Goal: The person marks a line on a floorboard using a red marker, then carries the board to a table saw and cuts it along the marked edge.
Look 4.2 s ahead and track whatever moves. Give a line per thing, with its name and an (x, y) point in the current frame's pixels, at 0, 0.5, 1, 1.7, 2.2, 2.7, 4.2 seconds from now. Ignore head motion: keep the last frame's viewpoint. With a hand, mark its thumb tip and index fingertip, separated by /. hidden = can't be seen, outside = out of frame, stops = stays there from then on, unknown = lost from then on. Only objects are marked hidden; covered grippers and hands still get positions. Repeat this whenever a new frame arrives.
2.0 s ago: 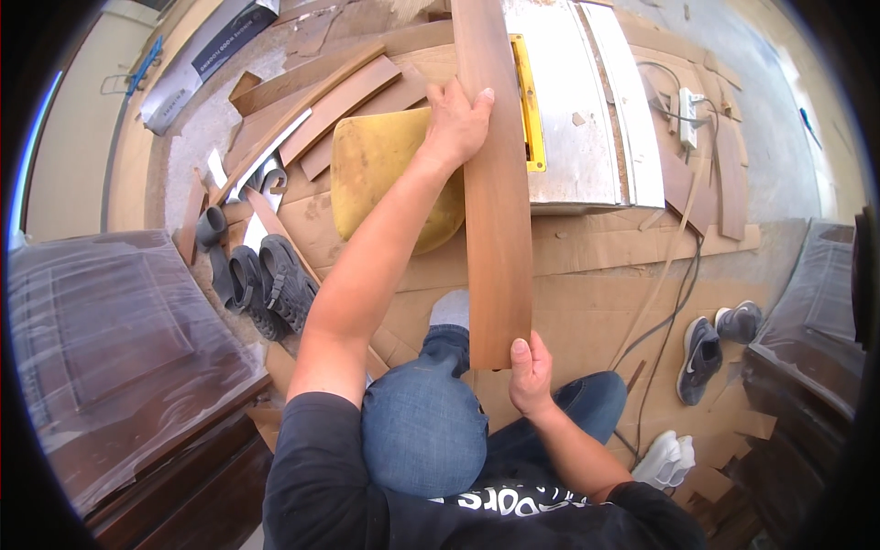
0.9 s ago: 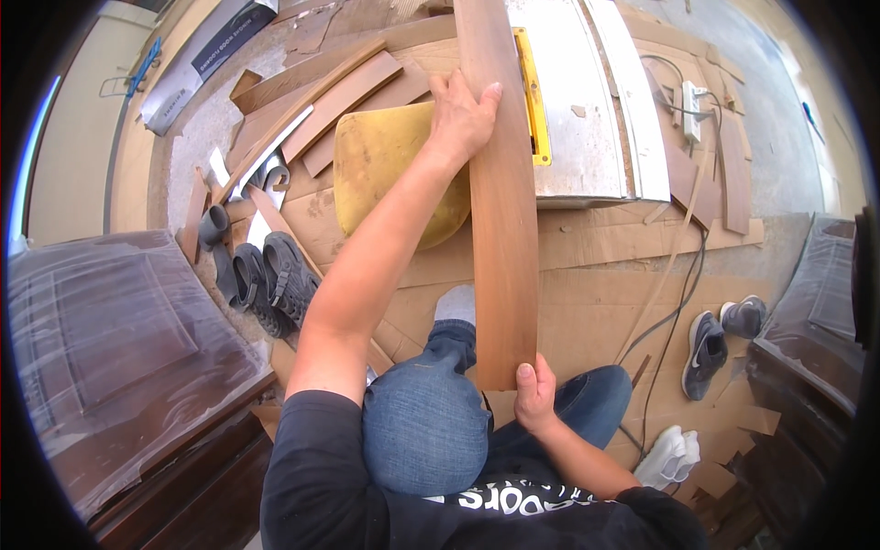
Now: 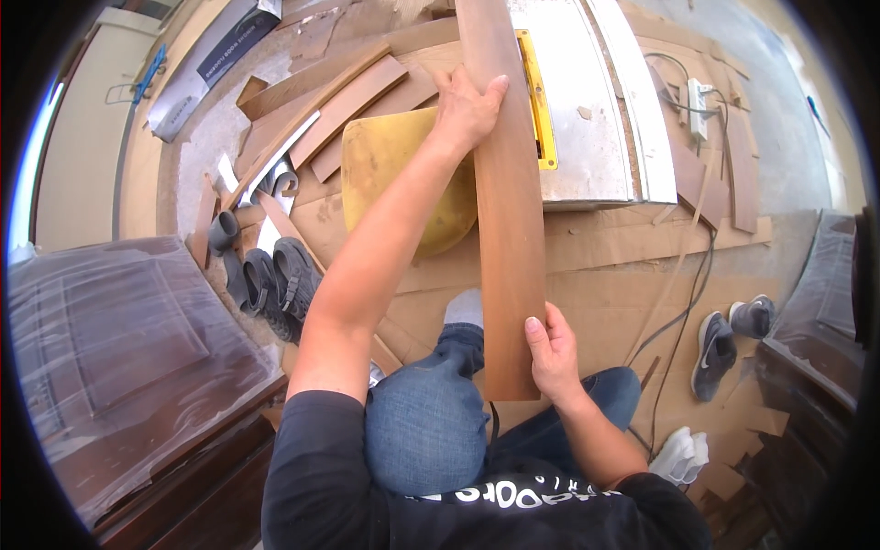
long brown wooden floorboard: (507, 172) (507, 179) (510, 189) (510, 192) (504, 204) (458, 215) (510, 232)
left hand: (504, 81)/(466, 72) (506, 96)/(468, 90) (510, 114)/(472, 105) (505, 87)/(469, 78) (501, 101)/(466, 94) (487, 89)/(472, 92) (507, 108)/(479, 94)
right hand: (530, 319)/(521, 300) (531, 336)/(524, 315) (531, 355)/(524, 334) (530, 366)/(525, 344) (524, 382)/(519, 361) (649, 432)/(652, 431) (535, 340)/(536, 314)

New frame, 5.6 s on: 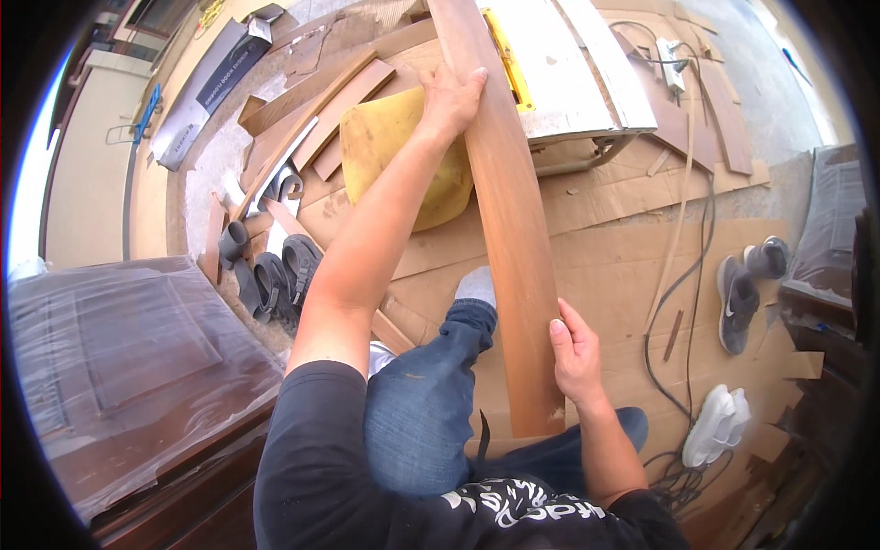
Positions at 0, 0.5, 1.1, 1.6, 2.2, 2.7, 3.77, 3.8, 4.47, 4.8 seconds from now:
long brown wooden floorboard: (506, 186) (509, 199) (509, 197) (508, 193) (510, 200) (513, 202) (514, 213) stops
left hand: (484, 72)/(449, 70) (489, 87)/(453, 83) (481, 65)/(444, 62) (479, 62)/(442, 59) (483, 73)/(446, 69) (485, 83)/(449, 77) (492, 102)/(454, 94) (491, 103)/(454, 94) (486, 83)/(451, 77) (490, 90)/(453, 84)
right hand: (555, 321)/(551, 297) (556, 341)/(554, 317) (553, 334)/(554, 311) (554, 330)/(552, 307) (556, 345)/(555, 321) (557, 354)/(556, 329) (560, 375)/(558, 351) (560, 376)/(558, 352) (561, 383)/(560, 359) (561, 389)/(561, 364)

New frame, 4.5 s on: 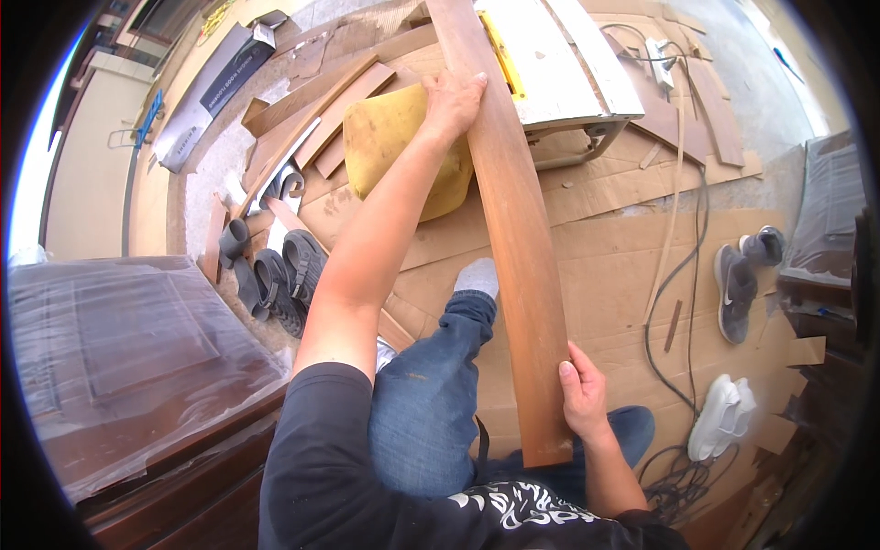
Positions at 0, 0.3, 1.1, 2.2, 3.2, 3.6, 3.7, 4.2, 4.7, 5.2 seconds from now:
long brown wooden floorboard: (512, 197) (513, 200) (518, 209) (522, 221) stops
left hand: (483, 78)/(450, 75) (487, 84)/(452, 81) (491, 91)/(454, 88) (485, 76)/(465, 74) (486, 80)/(463, 75) (488, 84)/(460, 84) (487, 86)/(455, 84) (490, 92)/(457, 92) (491, 95)/(466, 96) (489, 95)/(470, 95)
right hand: (564, 363)/(561, 341) (564, 370)/(563, 348) (567, 377)/(563, 354) (546, 290)/(544, 262) (548, 302)/(547, 270) unknown

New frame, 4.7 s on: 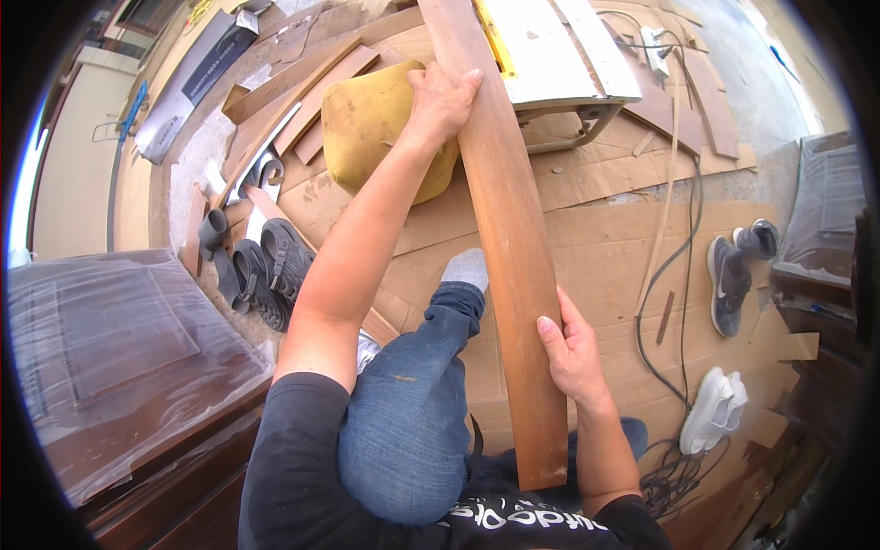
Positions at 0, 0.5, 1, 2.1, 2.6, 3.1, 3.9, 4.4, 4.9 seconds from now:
left hand: (478, 73)/(452, 75) (476, 74)/(455, 74) (475, 65)/(444, 69) (472, 59)/(444, 61) (476, 64)/(443, 65) (468, 55)/(451, 60) (474, 67)/(463, 70) (477, 72)/(445, 72) (479, 75)/(444, 75)
right hand: (542, 317)/(545, 282) (538, 313)/(539, 279) (534, 306)/(534, 272) (534, 297)/(533, 264) (535, 302)/(534, 269) (535, 293)/(532, 261) (539, 310)/(537, 276) unknown

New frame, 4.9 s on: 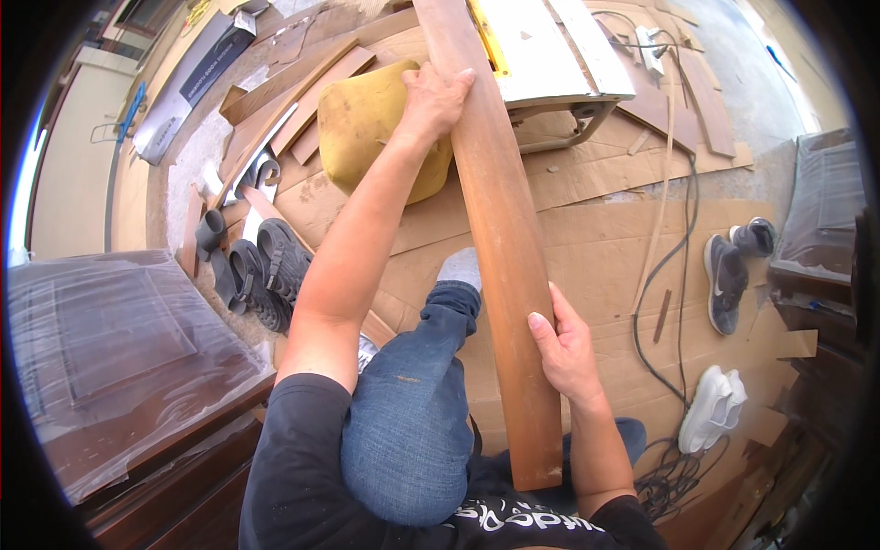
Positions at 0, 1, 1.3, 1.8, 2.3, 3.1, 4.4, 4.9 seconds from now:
long brown wooden floorboard: (499, 202) (443, 147) (461, 149) (492, 172) (474, 138) (477, 126) (478, 130) (486, 148)
left hand: (473, 73)/(439, 75) (432, 69)/(434, 68) (442, 95)/(437, 94) (438, 50)/(428, 45) (440, 18)/(438, 25) (449, 19)/(432, 28) (453, 23)/(428, 28) (454, 26)/(429, 30)
right hand: (534, 312)/(536, 278) (461, 191)/(457, 180) (478, 247)/(475, 220) (558, 376)/(558, 330) (547, 383)/(550, 365) (532, 313)/(540, 292) (531, 320)/(541, 298) unknown

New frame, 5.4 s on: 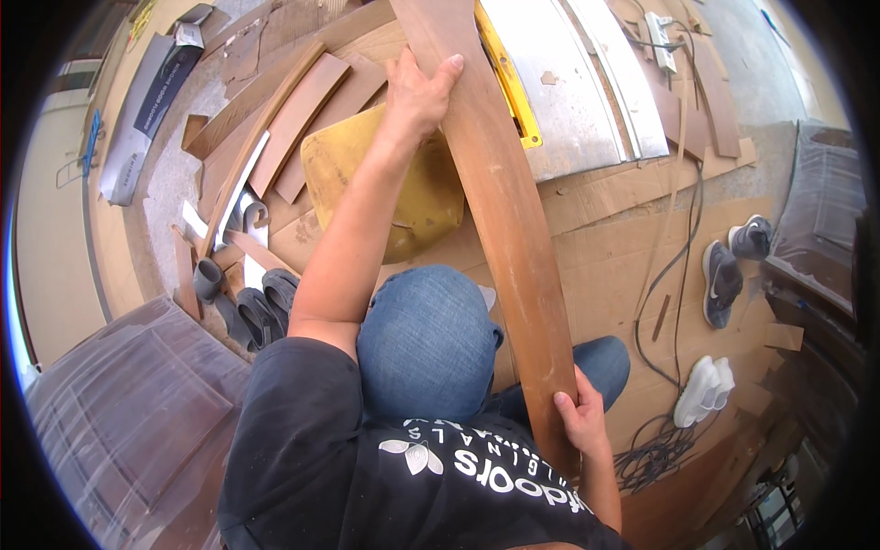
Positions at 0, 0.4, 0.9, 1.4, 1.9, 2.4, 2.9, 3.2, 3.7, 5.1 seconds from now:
left hand: (461, 60)/(428, 55) (461, 67)/(429, 58) (458, 71)/(431, 66) (460, 66)/(428, 61) (459, 61)/(428, 59) (459, 56)/(428, 54) (461, 55)/(424, 55) (459, 52)/(422, 53) (453, 47)/(425, 44) (453, 39)/(456, 38)

